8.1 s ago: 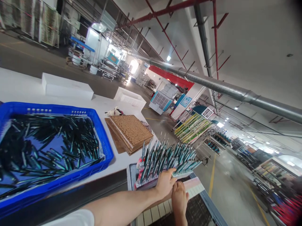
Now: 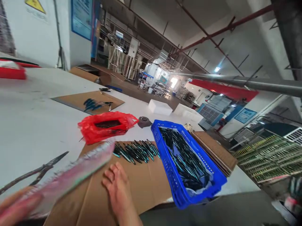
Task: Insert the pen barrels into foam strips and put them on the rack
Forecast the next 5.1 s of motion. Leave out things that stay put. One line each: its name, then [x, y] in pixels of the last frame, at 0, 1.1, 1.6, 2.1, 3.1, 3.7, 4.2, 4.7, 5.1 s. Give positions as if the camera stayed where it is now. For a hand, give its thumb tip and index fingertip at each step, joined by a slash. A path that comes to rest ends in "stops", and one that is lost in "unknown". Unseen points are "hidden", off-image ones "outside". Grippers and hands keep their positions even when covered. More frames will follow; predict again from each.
pink and silver foam strip: hidden [58, 223] [81, 204] [104, 202] [109, 199] stops
teal pen barrel: hidden [109, 155] [115, 165] [139, 169] [139, 162] [141, 162] [141, 162] [139, 159] [138, 158]
right hand: [122, 171]/[118, 163] [110, 159]/[112, 154] [120, 167]/[116, 164] [135, 170]/[136, 168] [136, 163]/[138, 156] [137, 163]/[139, 156] [134, 163]/[139, 155] [130, 162]/[135, 155] [128, 161]/[133, 155]

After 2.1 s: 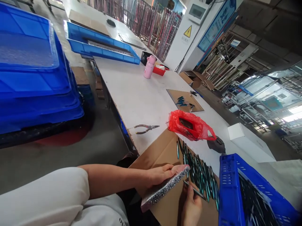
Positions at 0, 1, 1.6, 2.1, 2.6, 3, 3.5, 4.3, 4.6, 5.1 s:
pink and silver foam strip: [166, 187] [168, 189] [169, 190] [169, 191] [168, 190] [167, 190] [164, 179] [158, 170] stops
teal pen barrel: [194, 191] [200, 185] [202, 188] [205, 190] [204, 185] [203, 181] [192, 159] [181, 144] [181, 142] [183, 145]
teal pen barrel: hidden hidden hidden hidden hidden hidden hidden hidden [179, 149] [182, 161]
left hand: [177, 173]/[179, 174] [178, 174]/[177, 168] [178, 176]/[177, 167] [179, 178]/[178, 169] [177, 175]/[176, 169] [176, 174]/[175, 170] [170, 158]/[171, 161] [172, 138]/[172, 144] stops
right hand: [192, 188]/[190, 184] [197, 183]/[201, 176] [198, 184]/[202, 178] [197, 181]/[205, 179] [194, 176]/[199, 173] [192, 173]/[197, 170] [177, 168]/[180, 160] [170, 153]/[170, 150] [176, 153]/[179, 151] [180, 164]/[180, 162]

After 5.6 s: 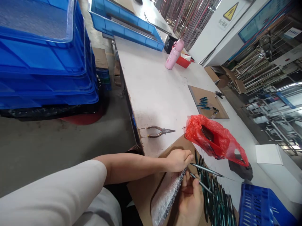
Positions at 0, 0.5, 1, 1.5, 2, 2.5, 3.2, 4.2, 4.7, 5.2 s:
teal pen barrel: [208, 170] [208, 171] [208, 172] [208, 173] [207, 174] [208, 174] [208, 175] [208, 174] [208, 174] [204, 175]
teal pen barrel: [201, 184] [201, 180] [201, 179] [204, 181] [199, 178] [199, 178] [205, 182] [203, 181] [207, 182] [202, 180]
right hand: [197, 179]/[192, 175] [195, 178]/[192, 171] [196, 177]/[194, 171] [197, 177]/[198, 172] [196, 175]/[194, 170] [196, 175]/[194, 169] [196, 177]/[199, 172] [196, 177]/[197, 172] [196, 176]/[200, 172] [195, 177]/[195, 173]

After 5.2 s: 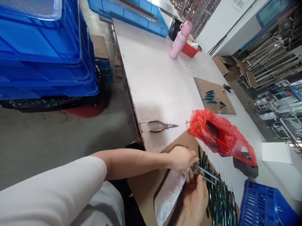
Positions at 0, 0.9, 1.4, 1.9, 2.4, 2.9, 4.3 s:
teal pen barrel: [208, 173] [207, 171] [207, 172] [207, 172] [210, 172] [209, 172] [211, 168]
left hand: [198, 159]/[191, 160] [198, 160]/[191, 161] [198, 160]/[191, 161] [199, 160]/[191, 162] [199, 160]/[191, 162] [198, 160]/[191, 160] [196, 151]/[195, 157]

